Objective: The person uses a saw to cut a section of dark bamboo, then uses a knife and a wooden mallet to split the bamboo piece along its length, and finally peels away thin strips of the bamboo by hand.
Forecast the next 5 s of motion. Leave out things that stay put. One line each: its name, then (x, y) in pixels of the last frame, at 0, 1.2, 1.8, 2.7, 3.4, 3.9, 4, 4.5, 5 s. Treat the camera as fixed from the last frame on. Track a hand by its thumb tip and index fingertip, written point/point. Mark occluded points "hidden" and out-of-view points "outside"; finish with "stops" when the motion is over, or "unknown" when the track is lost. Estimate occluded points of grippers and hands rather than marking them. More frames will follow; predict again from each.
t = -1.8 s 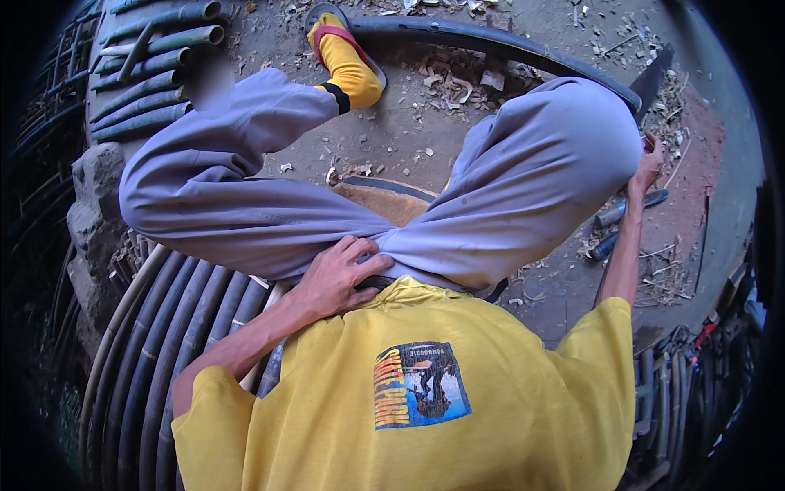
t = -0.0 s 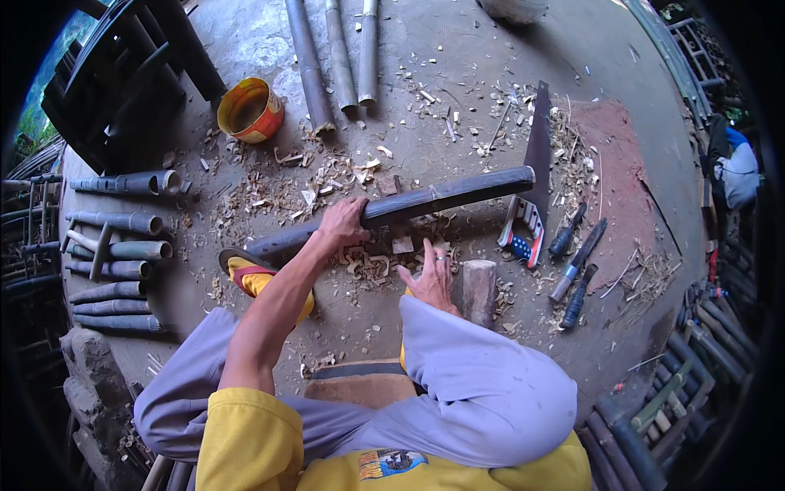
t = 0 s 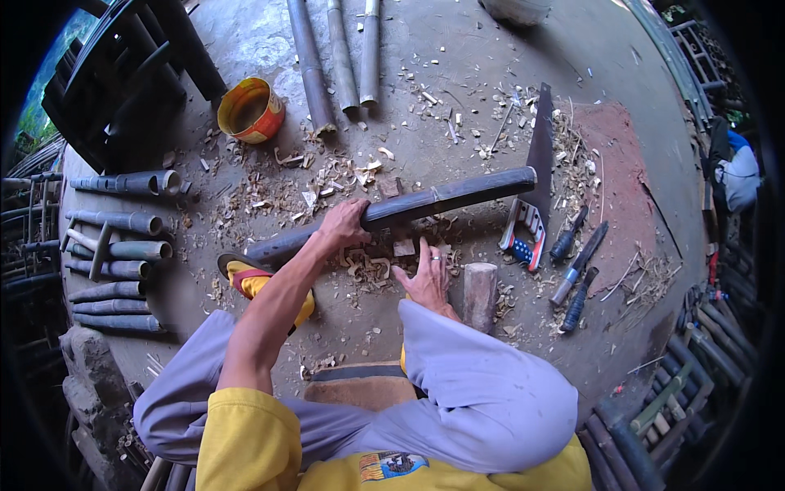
dark bamboo pole: (392, 210) (338, 210) (339, 211) (341, 209) (343, 207) (340, 210) (333, 210) (329, 209) (338, 211)
hand saw with flag-pattern handle: (536, 179) (540, 173) (574, 180) (473, 229) (467, 230) (460, 184) (499, 196) (526, 174) (524, 181)
left hand: (366, 235)/(363, 205) (328, 195)/(328, 208) (430, 202)/(430, 180) (433, 188)/(420, 183) (432, 192)/(420, 184) (429, 192)/(420, 183) (426, 189)/(419, 179) (295, 231)/(299, 203) (298, 238)/(296, 216)
right hand: (402, 269)/(424, 240) (520, 253)/(527, 234) (555, 254)/(564, 246) (468, 328)/(482, 305) (464, 329)/(475, 308) (465, 274)/(477, 247) (498, 291)/(518, 264) (521, 246)/(532, 220) (559, 237)/(571, 230)

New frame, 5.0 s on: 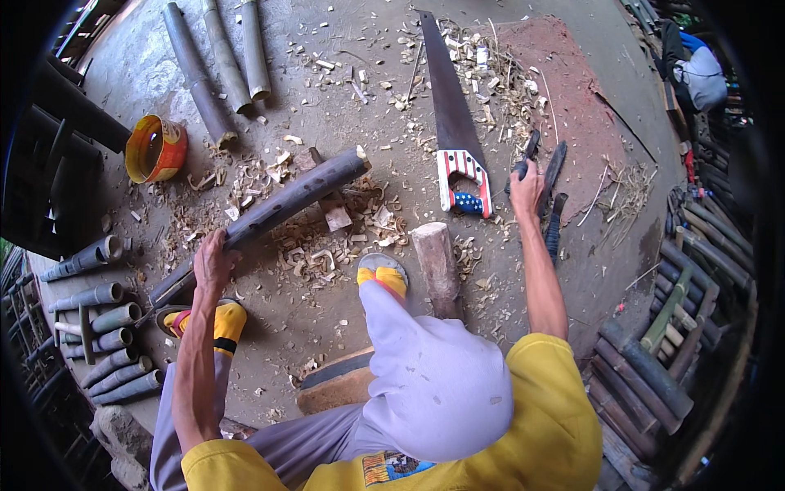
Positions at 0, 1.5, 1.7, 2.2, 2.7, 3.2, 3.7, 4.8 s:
black-handled chisel: (527, 157) (274, 260) (283, 245) (293, 251) (306, 240) (331, 215) (501, 163) (524, 143)
long thin bamboo strip: hidden hidden hidden hidden hidden (241, 233) (193, 181) (153, 209)
left hand: (234, 258)/(224, 237) (236, 236)/(227, 238) (234, 237)/(225, 239) (231, 241)/(222, 243) (230, 242)/(221, 243) (223, 256)/(215, 258) (140, 252)/(132, 265) (151, 285)/(147, 299)
right hand: (510, 171)/(522, 160) (296, 277)/(298, 268) (306, 269)/(309, 257) (313, 264)/(317, 258) (320, 254)/(322, 245) (351, 245)/(355, 230) (487, 188)/(496, 185) (191, 202)/(195, 223)

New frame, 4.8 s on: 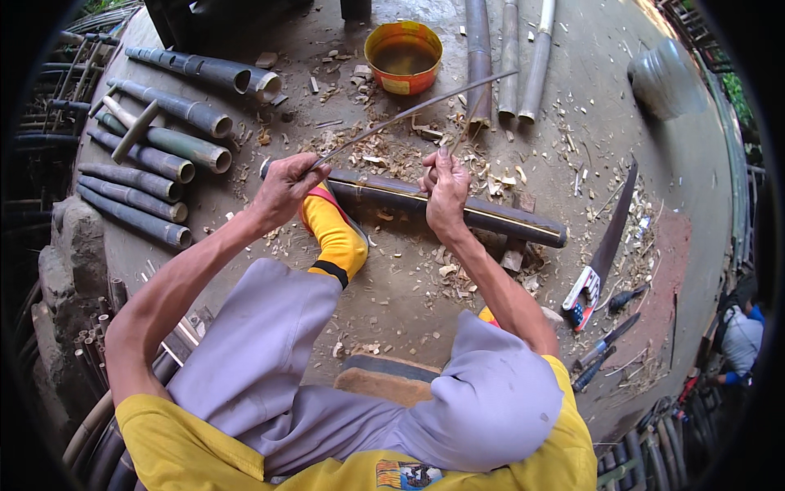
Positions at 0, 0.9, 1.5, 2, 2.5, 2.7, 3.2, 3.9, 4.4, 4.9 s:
dark bamboo pole: (411, 199) (411, 199) (411, 199) (411, 199) (399, 181) (397, 165) (413, 170) (214, 417) (342, 490) outside
long thin bamboo strip: (405, 114) (615, 153) (644, 398) hidden hidden hidden hidden hidden hidden hidden
long machete: hidden hidden hidden hidden (728, 320) hidden (719, 288) (532, 224) (429, 274) (458, 262)
right hand: (443, 148)/(424, 165) (515, 280)/(554, 225) (612, 397)/(626, 404) (590, 336)/(605, 337) (693, 340)/(698, 338) (727, 342)/(735, 335) (663, 321)/(675, 314) (490, 342)/(517, 329) (426, 372)/(450, 351) (432, 381)/(459, 358)

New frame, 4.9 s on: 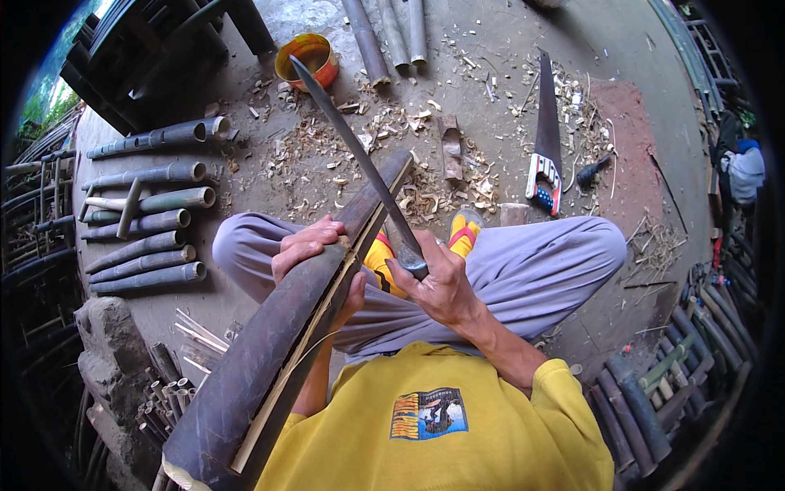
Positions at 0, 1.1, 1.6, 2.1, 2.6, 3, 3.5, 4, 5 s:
dark bamboo pole: (307, 295) (321, 238) (327, 185) (333, 159) (330, 81) (203, 139) (293, 283) (318, 273) (321, 246)
long machete: (364, 166) (377, 205) (375, 156) (405, 170) (464, 84) (439, 96) (333, 198) (356, 184) (381, 190)
left hand: (370, 273)/(318, 245) (364, 258)/(304, 229) (331, 251)/(272, 224) (303, 242)/(247, 215) (319, 69)/(316, 60) (239, 117)/(277, 76) (352, 254)/(314, 211) (363, 265)/(334, 224) (355, 266)/(314, 225)
right hand: (389, 261)/(402, 236) (395, 244)/(406, 225) (404, 213)/(415, 195) (416, 195)/(425, 184) (447, 134)/(460, 130) (436, 169)/(452, 159) (389, 263)/(399, 235) (396, 257)/(406, 230) (407, 221)/(416, 206)

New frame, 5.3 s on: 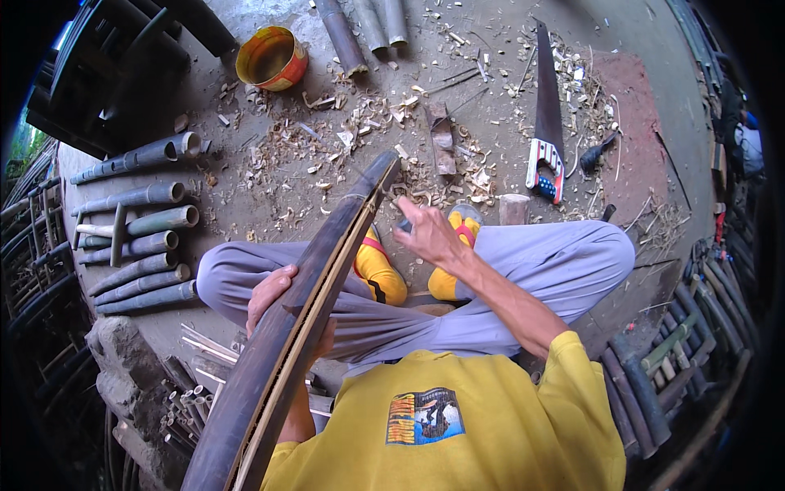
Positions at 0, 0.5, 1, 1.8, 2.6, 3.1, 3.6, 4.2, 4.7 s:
dark bamboo pole: (298, 313) (290, 301) (288, 302) (278, 286) (277, 276) (257, 254) (228, 146) (262, 112) (222, 162)
long machete: (374, 190) (351, 187) (370, 176) (381, 165) (390, 161) (468, 70) hidden hidden hidden
pointed knife: hidden hidden hidden hidden hidden hidden (624, 183) (606, 193) (606, 193)
bunch of thin bamboo slivers: (454, 81) (454, 81) (454, 81) (454, 81) (454, 81) (454, 81) (454, 81) (454, 81) (477, 95)
left hand: (334, 315)/(280, 281) (321, 318)/(263, 278) (317, 315)/(259, 276) (303, 314)/(243, 278) (282, 318)/(233, 289) (293, 271)/(238, 216) (217, 169)/(208, 119) (333, 142)/(306, 104) (308, 188)/(279, 153)
right hand: (394, 229)/(404, 211) (383, 238)/(390, 216) (390, 219)/(397, 200) (400, 202)/(409, 189) (405, 191)/(411, 178) (479, 132)/(491, 106) (600, 192)/(617, 190) (469, 120)/(449, 82) (474, 96)/(472, 97)

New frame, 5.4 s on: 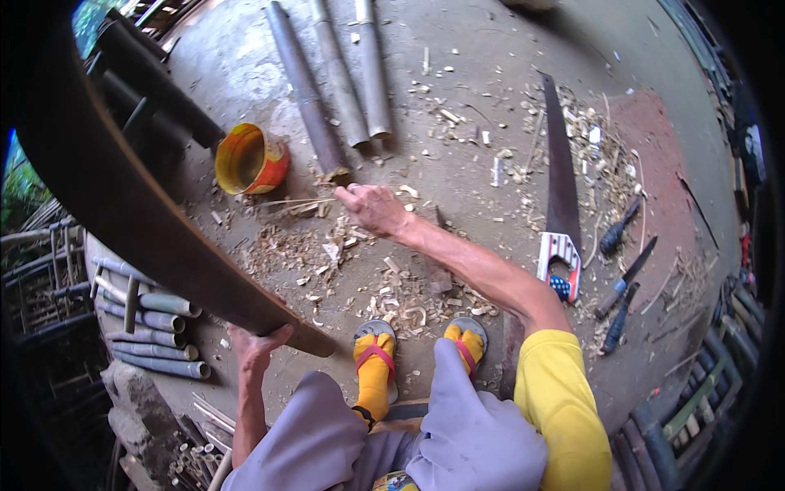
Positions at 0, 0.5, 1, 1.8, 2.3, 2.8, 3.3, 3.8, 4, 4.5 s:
dark bamboo pole: (166, 245) (329, 200) (379, 213) (389, 225) (398, 209) (408, 214) (398, 211) (402, 207) (404, 195) (404, 188)
short knife with black wrapped handle: (619, 319) (619, 319) (619, 319) (613, 313) (665, 297) (391, 352) (368, 345) (367, 336) (373, 311) (380, 296)
notched wooden support block: (438, 270) (438, 270) (431, 243) (408, 243) stops
left hand: (286, 330)/(270, 300) (319, 330)/(306, 296) (353, 303)/(343, 271) (344, 327)/(325, 296) (387, 301)/(365, 280) (395, 295)/(370, 276) (384, 299)/(365, 286) (378, 322)/(365, 312) (383, 292)/(372, 283) (378, 291)/(370, 286)
right hand: (350, 199)/(347, 196) (696, 296)/(709, 293) (420, 282)/(436, 253) (613, 304)/(626, 297) (671, 282)/(674, 275) (400, 330)/(404, 305) (369, 322)/(375, 309) (365, 318)/(375, 304) (374, 288)/(384, 277) (379, 279)/(387, 264)

